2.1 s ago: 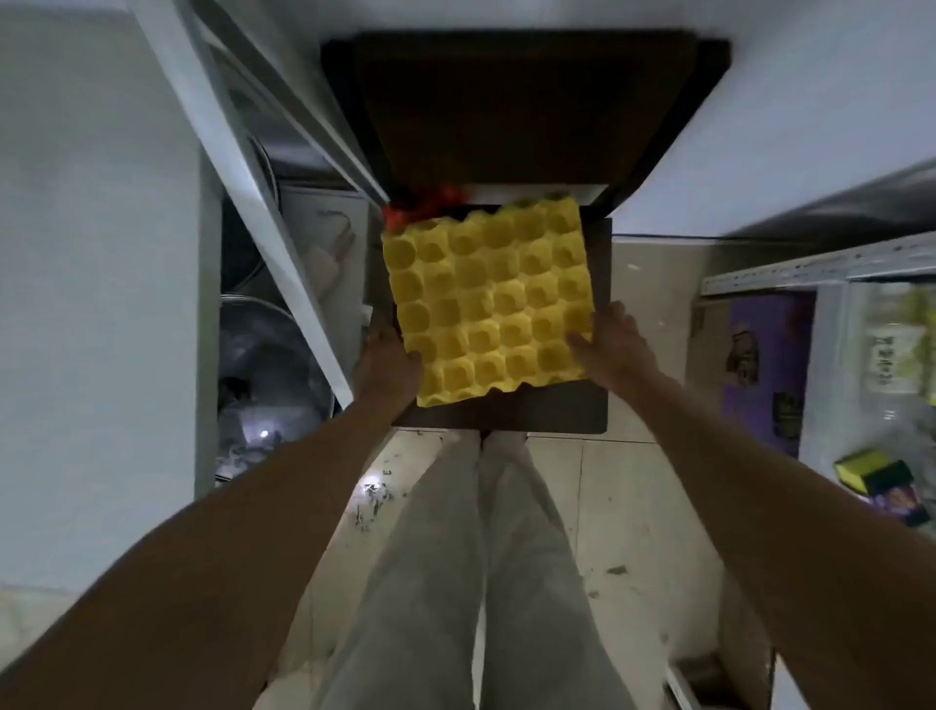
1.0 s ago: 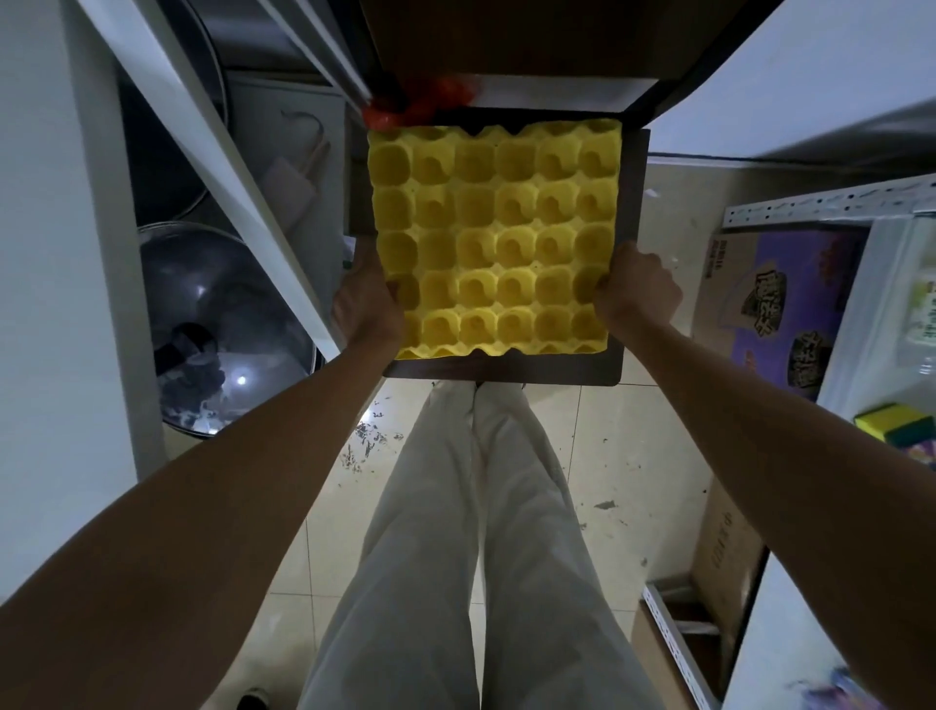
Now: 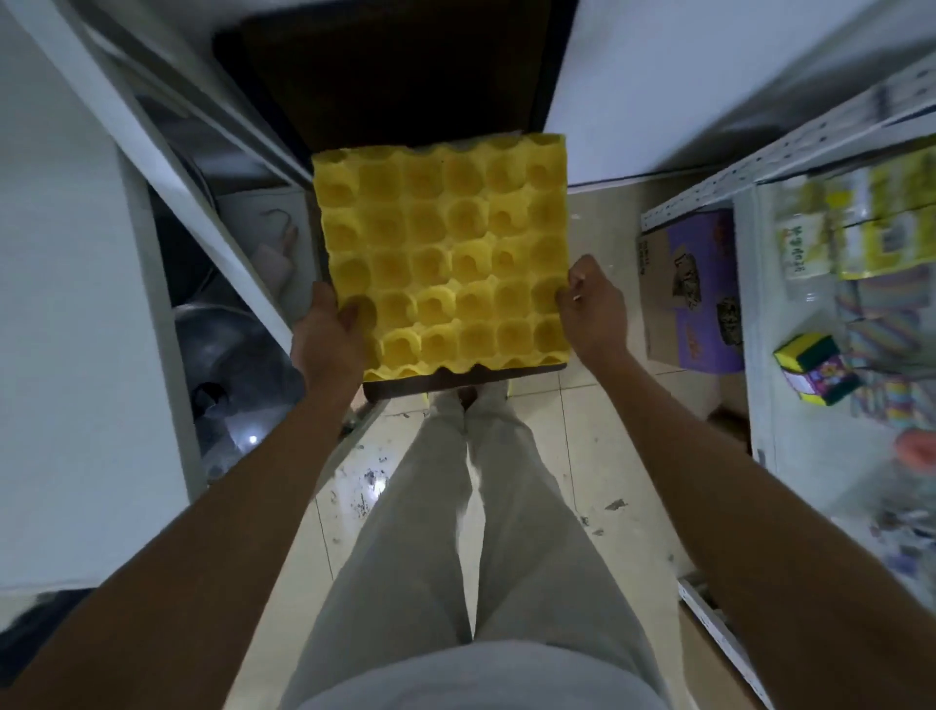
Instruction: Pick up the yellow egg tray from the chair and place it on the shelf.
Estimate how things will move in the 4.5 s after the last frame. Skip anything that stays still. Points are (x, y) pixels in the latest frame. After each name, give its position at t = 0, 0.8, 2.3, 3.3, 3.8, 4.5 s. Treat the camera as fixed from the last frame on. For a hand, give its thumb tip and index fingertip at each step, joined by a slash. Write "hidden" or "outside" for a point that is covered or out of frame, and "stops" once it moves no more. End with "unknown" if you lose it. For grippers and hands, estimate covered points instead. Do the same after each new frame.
yellow egg tray: (443, 256) (880, 615) outside outside stops
left hand: (345, 305)/(332, 308) (764, 533)/(757, 544) outside outside (682, 544)/(669, 475) (415, 585)/(378, 518)
right hand: (573, 292)/(576, 291) outside outside outside (927, 546)/(930, 467) (600, 531)/(606, 498)

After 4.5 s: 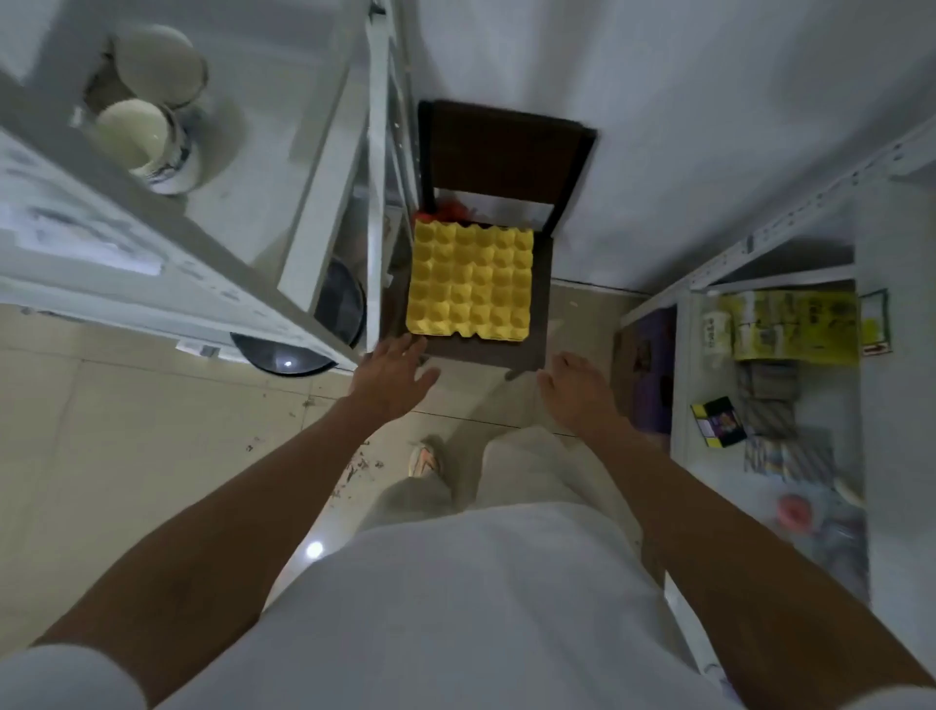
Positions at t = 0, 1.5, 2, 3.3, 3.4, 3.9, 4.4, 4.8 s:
yellow egg tray: (469, 280) (473, 275) (472, 271) (722, 506) (746, 535) (825, 505) outside outside
left hand: (435, 366)/(421, 336) (409, 280)/(409, 285) (410, 281)/(410, 280) (682, 407)/(671, 417) (699, 417)/(702, 437) (820, 367)/(794, 393) outside outside
right hand: (547, 369)/(554, 367) (527, 287)/(537, 294) (531, 290)/(535, 289) (787, 649)/(763, 662) (825, 698)/outside (898, 679)/(871, 667) outside outside

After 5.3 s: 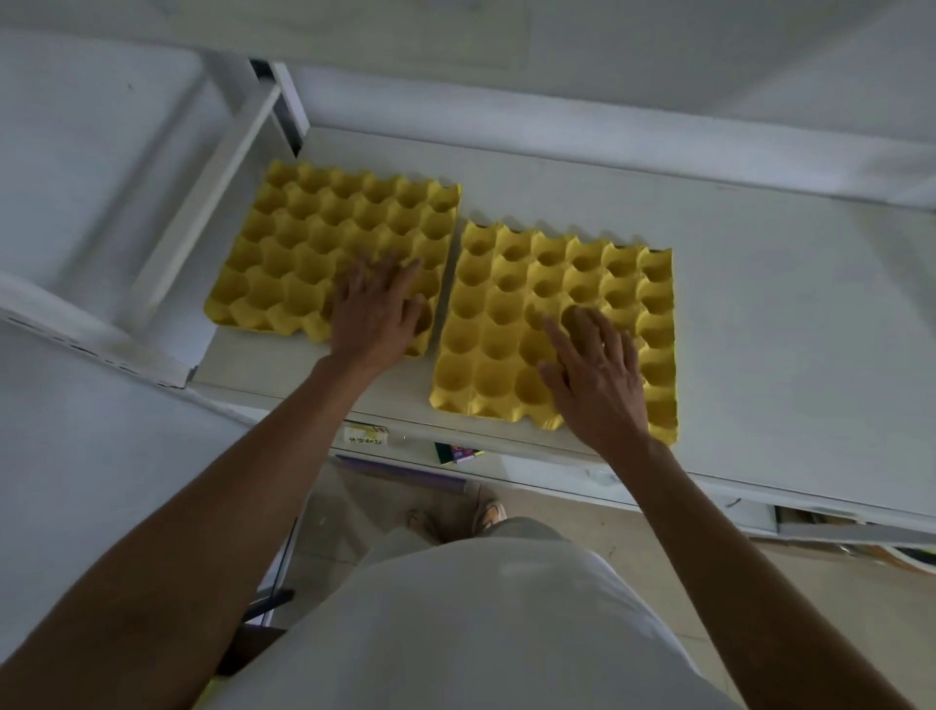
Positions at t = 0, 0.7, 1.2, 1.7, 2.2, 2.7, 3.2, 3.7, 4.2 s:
yellow egg tray: (556, 325) (548, 209) (552, 221) stops
left hand: (414, 300)/(409, 267) (421, 296)/(408, 262) (416, 286)/(398, 246) outside outside outside outside outside outside
right hand: (547, 358)/(555, 316) (538, 235)/(537, 204) (524, 235)/(532, 184) (389, 653)/(377, 596) outside outside outside (280, 691)/(286, 669) (279, 685)/(281, 665)

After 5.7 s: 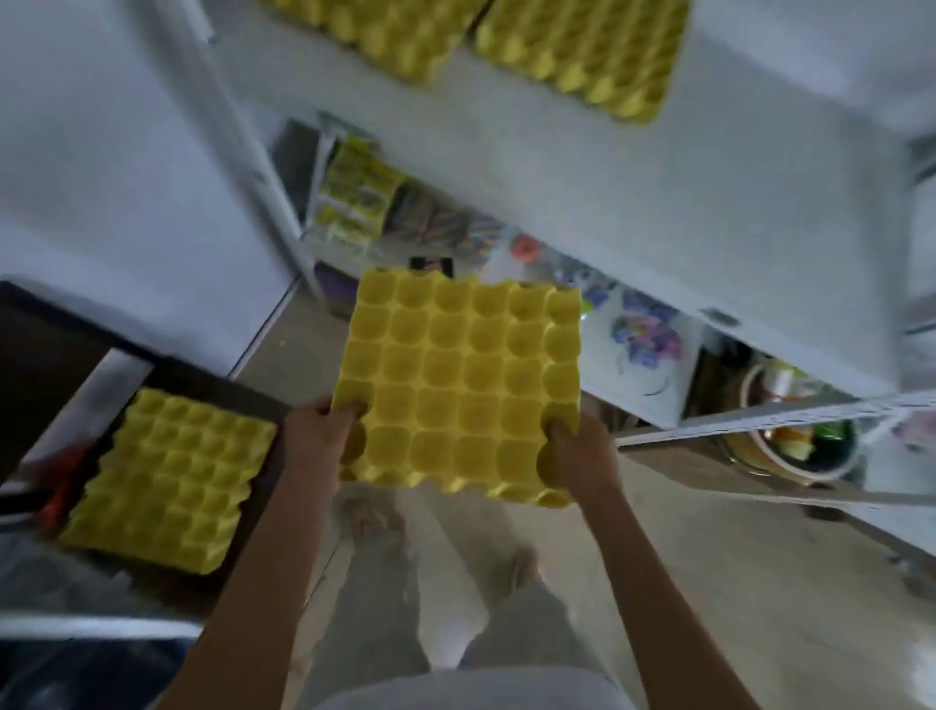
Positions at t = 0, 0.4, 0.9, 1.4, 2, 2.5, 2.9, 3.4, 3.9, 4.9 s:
yellow egg tray: (461, 384) (594, 441) (697, 492) (622, 411) (562, 220) (555, 161) (535, 155) (534, 155) (509, 171) (509, 171)
left hand: (357, 402)/(356, 403) (490, 496)/(486, 501) (595, 573)/(618, 584) (514, 459)/(505, 442) (457, 184)/(442, 188) (462, 109)/(454, 92) (429, 118)/(432, 92) (420, 119)/(427, 92) (420, 114)/(413, 71) outside
right hand: (551, 427)/(548, 437) (735, 487)/(716, 469) (857, 534)/(859, 545) (767, 458)/(753, 466) (676, 243)/(677, 238) (640, 208)/(653, 201) (619, 198)/(629, 185) (621, 195)/(628, 185) (626, 196)/(642, 184) (492, 640)/(447, 589)

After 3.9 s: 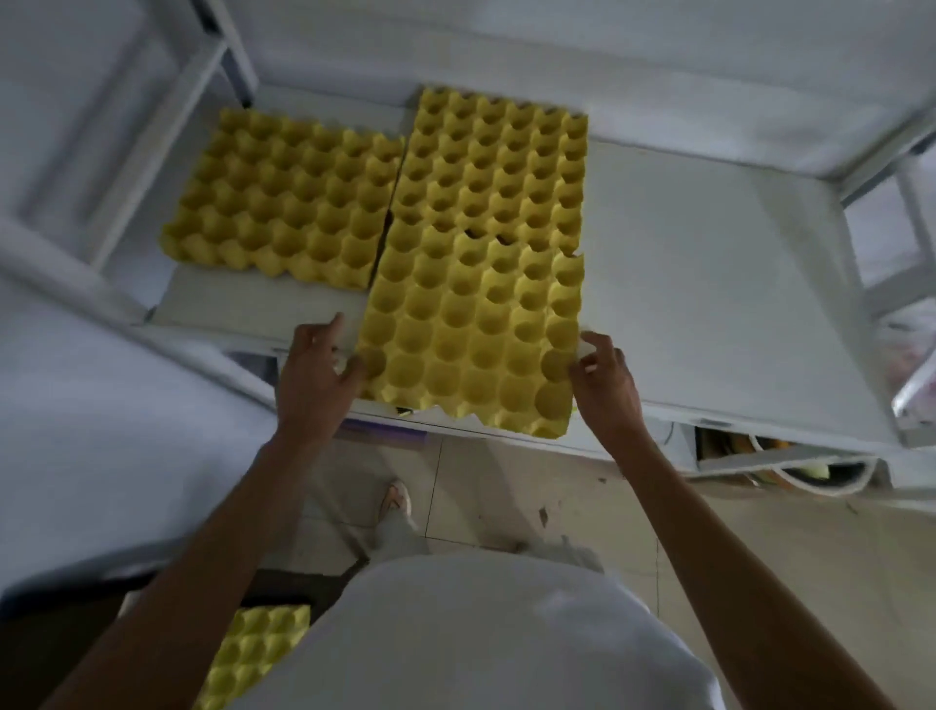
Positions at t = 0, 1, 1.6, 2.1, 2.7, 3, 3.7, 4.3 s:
yellow egg tray: (252, 651) (252, 651) (252, 651) (252, 651) (232, 681) (247, 683) (223, 699) (254, 623)
left hand: (359, 355)/(339, 314) outside outside outside outside outside outside outside
right hand: (573, 361)/(583, 338) outside outside outside/(301, 699) (258, 620)/(255, 606) (261, 618)/(264, 608) (249, 622)/(248, 621) (358, 620)/(368, 606)

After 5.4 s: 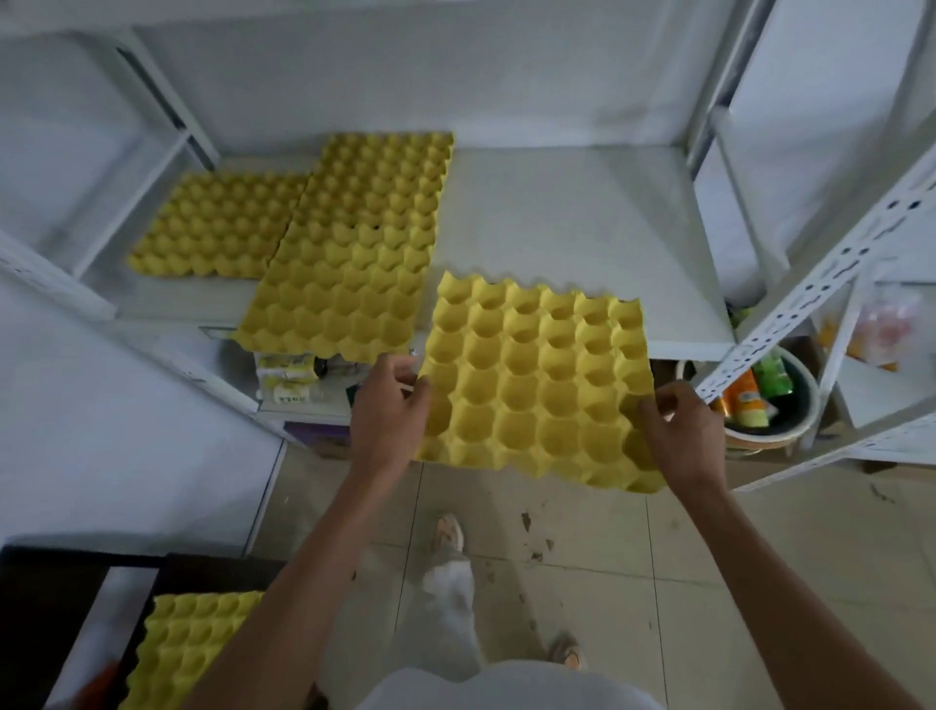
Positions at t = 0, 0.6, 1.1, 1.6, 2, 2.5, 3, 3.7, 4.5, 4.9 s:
yellow egg tray: (537, 378) (516, 270) (533, 226) (524, 184) (526, 182) (526, 182) hidden hidden hidden hidden
yellow egg tray: (187, 647) (187, 647) (187, 647) (187, 647) (187, 647) (187, 647) (187, 647) (187, 647) (193, 666) (196, 669)
left hand: (424, 375)/(414, 357) (417, 271)/(421, 247) (400, 240)/(406, 209) (399, 240)/(405, 205) (396, 222)/(389, 204) (298, 451)/(261, 446) outside outside outside outside
right hand: (643, 400)/(654, 407) (567, 281)/(587, 252) (518, 229)/(526, 209) (507, 185)/(513, 169) (473, 186)/(476, 159) (355, 334)/(338, 306) (291, 653)/(287, 620) (205, 625)/(213, 610) (217, 604)/(232, 589) (229, 597)/(233, 591)

